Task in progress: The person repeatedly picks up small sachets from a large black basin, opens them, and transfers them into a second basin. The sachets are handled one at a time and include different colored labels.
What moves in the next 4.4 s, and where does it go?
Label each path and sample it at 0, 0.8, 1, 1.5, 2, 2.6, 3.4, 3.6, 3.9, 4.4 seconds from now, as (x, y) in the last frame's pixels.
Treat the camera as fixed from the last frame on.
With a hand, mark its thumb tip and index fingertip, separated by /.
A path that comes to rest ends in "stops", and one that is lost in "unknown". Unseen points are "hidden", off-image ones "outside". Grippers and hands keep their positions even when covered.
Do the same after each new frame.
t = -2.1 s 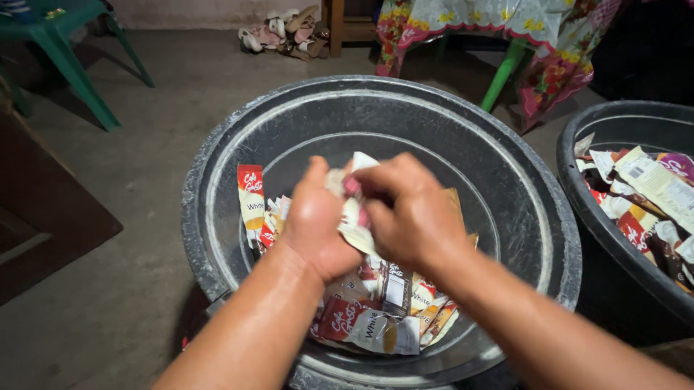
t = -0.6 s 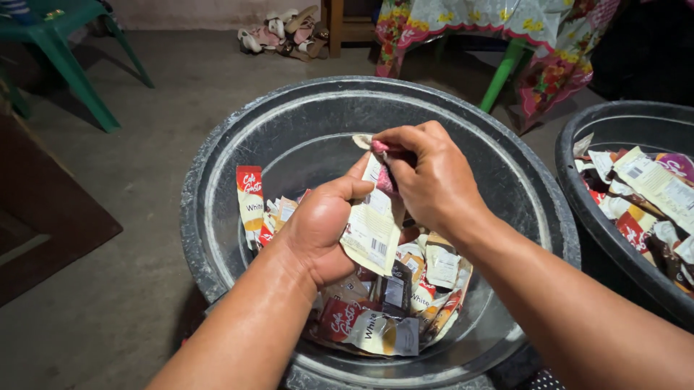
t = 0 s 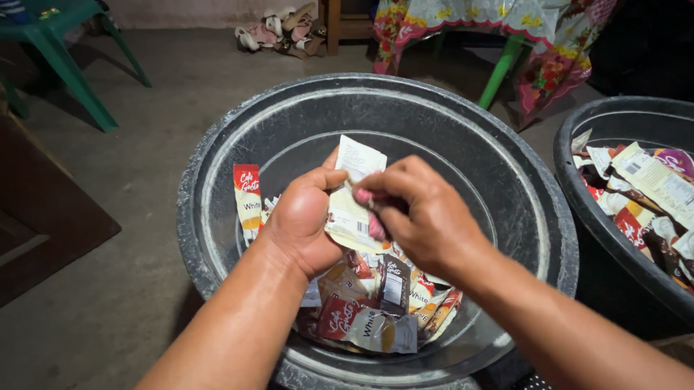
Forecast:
red and white Cafe Gusto sachet: (356, 195) (350, 194) (347, 192) (341, 192) (336, 188) (353, 213) (355, 200) (370, 210) (356, 202) (357, 180)
small pink cloth: (371, 211) (358, 221) (371, 216) (362, 209) (351, 215) (347, 177) (361, 208) (384, 174) (370, 203) (396, 186)
left hand: (347, 171)/(373, 140) (341, 157)/(370, 140) (329, 175)/(355, 159) (323, 169)/(348, 149) (318, 171)/(341, 151) (311, 152)/(387, 160) (349, 167)/(370, 142) (356, 180)/(381, 152) (343, 171)/(368, 154) (351, 177)/(336, 163)
right hand: (383, 200)/(367, 185) (370, 219)/(356, 203) (370, 212)/(360, 194) (364, 216)/(358, 201) (353, 225)/(348, 210) (351, 183)/(344, 165) (367, 214)/(362, 202) (388, 178)/(382, 167) (376, 212)/(372, 200) (375, 192)/(373, 187)

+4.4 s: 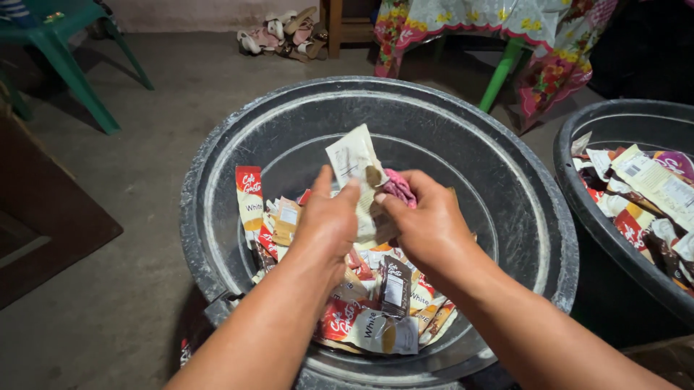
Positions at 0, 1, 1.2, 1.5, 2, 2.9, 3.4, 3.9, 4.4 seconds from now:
red and white Cafe Gusto sachet: (358, 182) (326, 182) (323, 181) (322, 180) (337, 185) (349, 195) (360, 205) (350, 192) (370, 209)
small pink cloth: (397, 187) (368, 191) (350, 211) (345, 214) (348, 219) (381, 209) (358, 187) (337, 202) (375, 169)
left hand: (352, 179)/(337, 165) (344, 167)/(374, 167) (333, 170)/(368, 171) (330, 172)/(368, 173) (330, 170)/(376, 182) (340, 170)/(380, 173) (352, 161)/(382, 164) (311, 160)/(369, 150) (347, 159)/(390, 159)
right hand: (376, 194)/(374, 189) (372, 195)/(370, 183) (356, 219)/(350, 209) (354, 220)/(348, 207) (342, 219)/(342, 212) (373, 199)/(374, 191) (365, 191)/(367, 177) (351, 208)/(343, 196) (381, 174)/(377, 163)

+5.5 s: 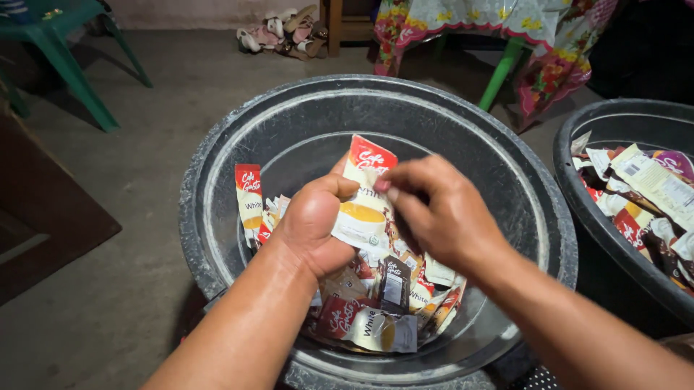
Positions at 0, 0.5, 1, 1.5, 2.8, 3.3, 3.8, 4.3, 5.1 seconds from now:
red and white Cafe Gusto sachet: (365, 195) (363, 198) (354, 196) (355, 192) (380, 209) (380, 231) (360, 197) (363, 192) (369, 207)
small pink cloth: (383, 186) (379, 211) (343, 239) (344, 219) (405, 159) (372, 156) (375, 188) (349, 206) (389, 159)
left hand: (354, 187)/(378, 149) (353, 179)/(377, 151) (336, 174)/(373, 179) (336, 163)/(365, 166) (368, 194)/(397, 182) (387, 195)/(414, 201) (352, 172)/(391, 174) (333, 157)/(390, 167) (355, 180)/(379, 163)
right hand: (390, 194)/(384, 183) (388, 219)/(384, 206) (352, 246)/(345, 233) (350, 227)/(345, 216) (394, 164)/(398, 153) (373, 167)/(373, 153) (384, 198)/(380, 178) (370, 223)/(359, 207) (393, 159)/(386, 158)

